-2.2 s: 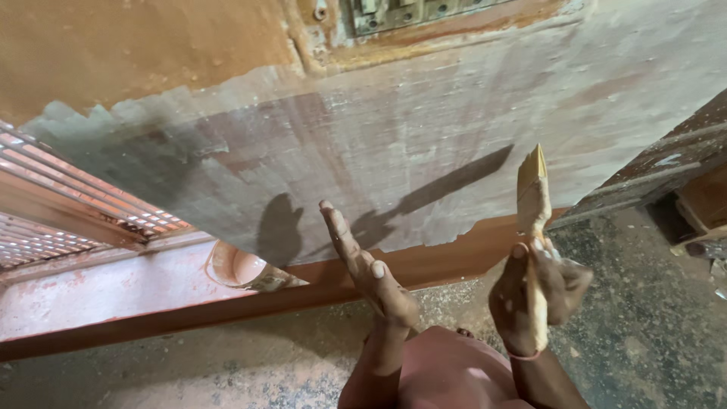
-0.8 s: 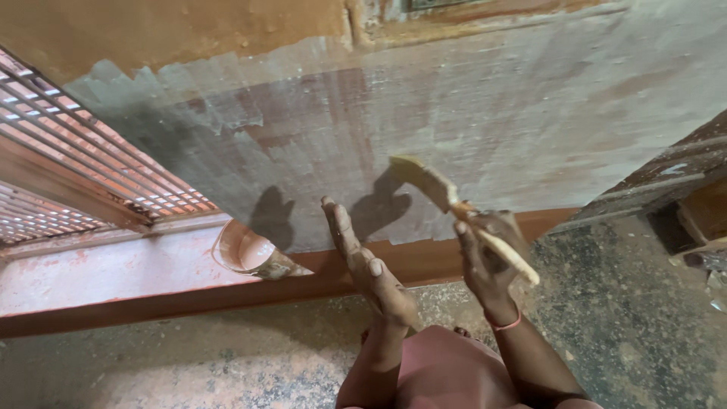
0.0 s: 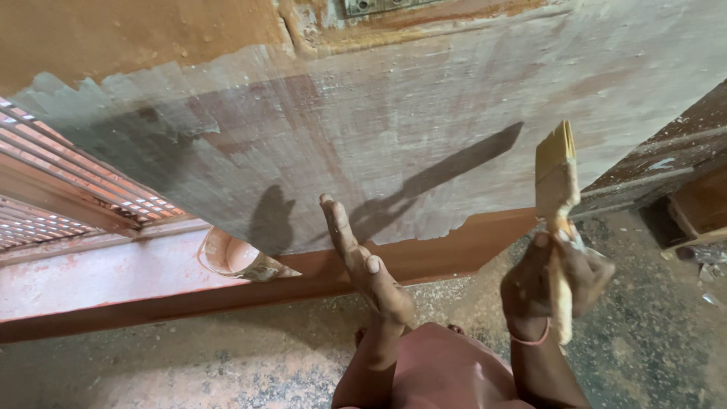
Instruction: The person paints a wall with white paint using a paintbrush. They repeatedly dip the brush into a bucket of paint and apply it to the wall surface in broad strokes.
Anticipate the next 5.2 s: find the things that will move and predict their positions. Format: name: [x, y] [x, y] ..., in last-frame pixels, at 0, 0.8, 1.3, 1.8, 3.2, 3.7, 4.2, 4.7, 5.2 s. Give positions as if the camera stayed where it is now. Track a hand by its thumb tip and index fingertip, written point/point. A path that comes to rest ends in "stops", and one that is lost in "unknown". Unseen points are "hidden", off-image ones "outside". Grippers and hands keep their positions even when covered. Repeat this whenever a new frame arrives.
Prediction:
wooden-handled paintbrush: [559, 225] [376, 230] [571, 217] [507, 224] [484, 217] [556, 230] [470, 232] [387, 262] [484, 234]
left hand: [365, 256]/[334, 204] [306, 249]/[273, 202] [336, 237]/[309, 191] [335, 242]/[310, 193] [367, 241]/[345, 187] [376, 241]/[354, 187] [350, 243]/[330, 192] [336, 263]/[316, 217] [368, 259]/[346, 212]
right hand: [541, 239]/[558, 244] [378, 254]/[390, 251] [571, 239]/[595, 238] [493, 240]/[499, 239] [485, 226]/[496, 219] [551, 245]/[571, 244] [459, 241]/[475, 243] [388, 272]/[403, 265] [477, 244]/[499, 246]

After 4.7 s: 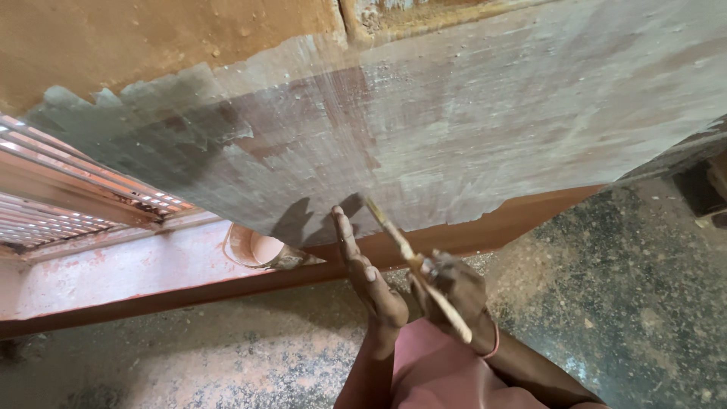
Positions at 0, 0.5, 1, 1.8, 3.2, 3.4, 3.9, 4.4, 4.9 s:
wooden-handled paintbrush: [413, 261] [516, 227] [545, 234] [438, 261] [497, 239] [467, 247] [446, 250] [563, 246] [488, 241]
left hand: [364, 269]/[339, 220] [399, 264]/[371, 212] [418, 267]/[378, 217] [396, 285]/[355, 222] [394, 290]/[369, 225] [382, 293]/[358, 227] [390, 289]/[369, 221] [429, 279]/[411, 216] [408, 282]/[385, 218]
right hand: [415, 271]/[432, 264] [508, 237]/[533, 239] [532, 245]/[548, 257] [433, 272]/[445, 262] [487, 250]/[494, 241] [459, 261]/[464, 254] [444, 265]/[446, 259] [553, 257]/[558, 256] [478, 255]/[484, 250]

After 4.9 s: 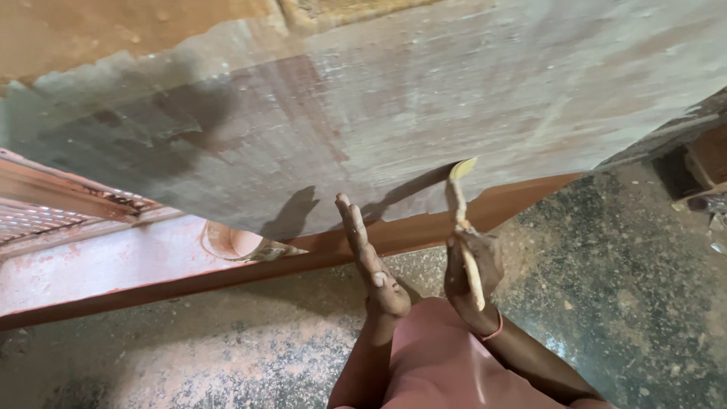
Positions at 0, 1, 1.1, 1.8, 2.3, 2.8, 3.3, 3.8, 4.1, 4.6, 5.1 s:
wooden-handled paintbrush: [462, 227] [564, 228] [562, 226] [511, 200] [647, 197] [560, 187] [694, 115] [714, 94] outside outside outside
left hand: [374, 271]/[351, 206] [389, 262]/[369, 198] [390, 263]/[369, 198] [373, 272]/[346, 212] [394, 268]/[371, 204] [403, 264]/[378, 197] [417, 260]/[392, 191] [429, 257]/[405, 186] [446, 251]/[419, 171] [521, 214]/[477, 101] [581, 243]/[527, 148]
right hand: [452, 242]/[458, 236] [547, 237]/[553, 237] [543, 234]/[546, 236] [515, 212]/[513, 211] [621, 204]/[634, 208] [573, 225]/[565, 227] [651, 132]/[674, 129] outside outside outside outside

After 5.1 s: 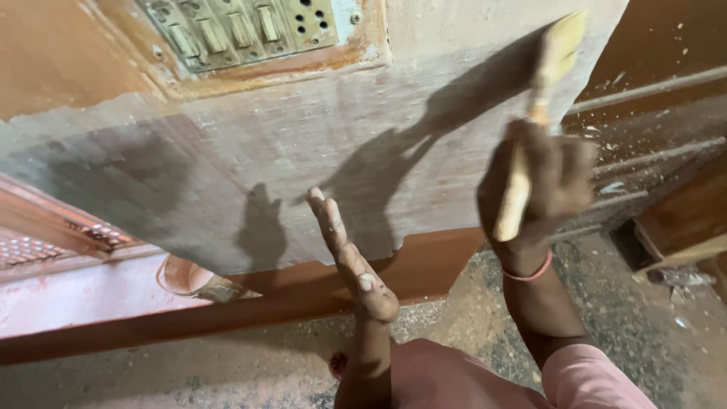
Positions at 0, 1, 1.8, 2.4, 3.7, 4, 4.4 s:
wooden-handled paintbrush: [537, 116] [590, 144] [558, 143] [460, 196] [421, 231] [454, 223] [528, 230]
left hand: [358, 273]/[328, 203] [375, 273]/[346, 203] [335, 247]/[311, 182] [349, 247]/[335, 182] [347, 265]/[329, 203] [342, 269]/[325, 207] [350, 271]/[338, 211]
right hand: [512, 126]/[521, 122] [573, 162]/[586, 156] [569, 160]/[586, 154] [443, 214]/[452, 207] [417, 252]/[424, 249] [457, 240]/[459, 234] [522, 240]/[525, 233]

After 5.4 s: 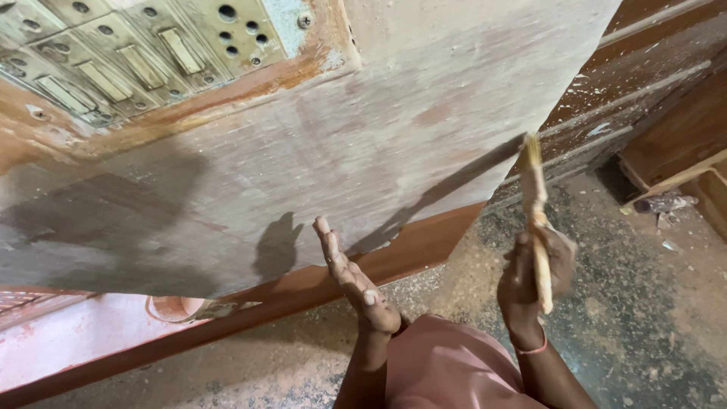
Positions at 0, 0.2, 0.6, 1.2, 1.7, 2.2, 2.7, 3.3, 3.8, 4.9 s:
wooden-handled paintbrush: [537, 219] [498, 219] [556, 218] [563, 224] [437, 253] [558, 211] [424, 256] [553, 226] [474, 237] [437, 259]
left hand: [365, 291]/[328, 235] [365, 292]/[323, 239] [372, 293]/[326, 239] [387, 286]/[353, 228] [376, 298]/[341, 240] [353, 299]/[321, 247] [357, 299]/[318, 251] [362, 295]/[331, 249] [371, 301]/[345, 252] [406, 351]/[362, 299]
right hand: [524, 234]/[531, 227] [487, 238]/[495, 231] [549, 235]/[554, 227] [563, 243]/[563, 234] [445, 270]/[445, 268] [551, 225]/[552, 221] [430, 270]/[432, 267] [548, 241]/[550, 231] [475, 252]/[470, 255] [437, 276]/[434, 268]

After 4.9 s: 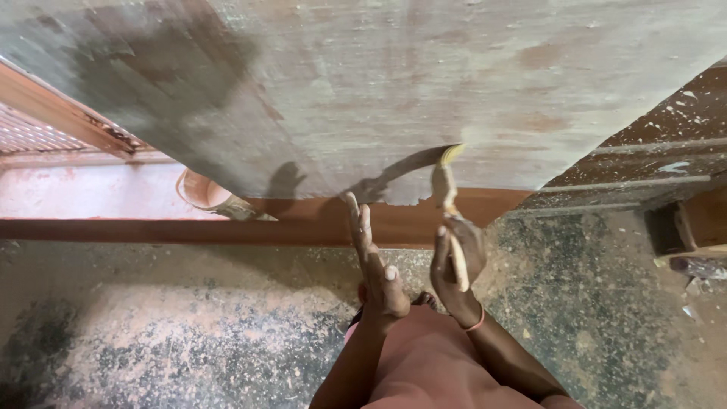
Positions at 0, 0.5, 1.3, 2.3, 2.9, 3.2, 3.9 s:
wooden-handled paintbrush: [450, 211] [434, 214] [355, 196] [360, 188] [296, 184] [347, 175] [296, 163]
left hand: [386, 266]/[363, 207] [305, 227]/[292, 175] [234, 218]/[229, 167] [230, 213]/[227, 162] [229, 215]/[223, 165] [224, 219]/[219, 167] [179, 174]/[169, 94]
right hand: [443, 227]/[443, 219] [416, 228]/[422, 218] [351, 212]/[353, 210] [356, 204]/[354, 203] [290, 206]/[297, 203] [346, 190]/[348, 183] [302, 182]/[307, 169]

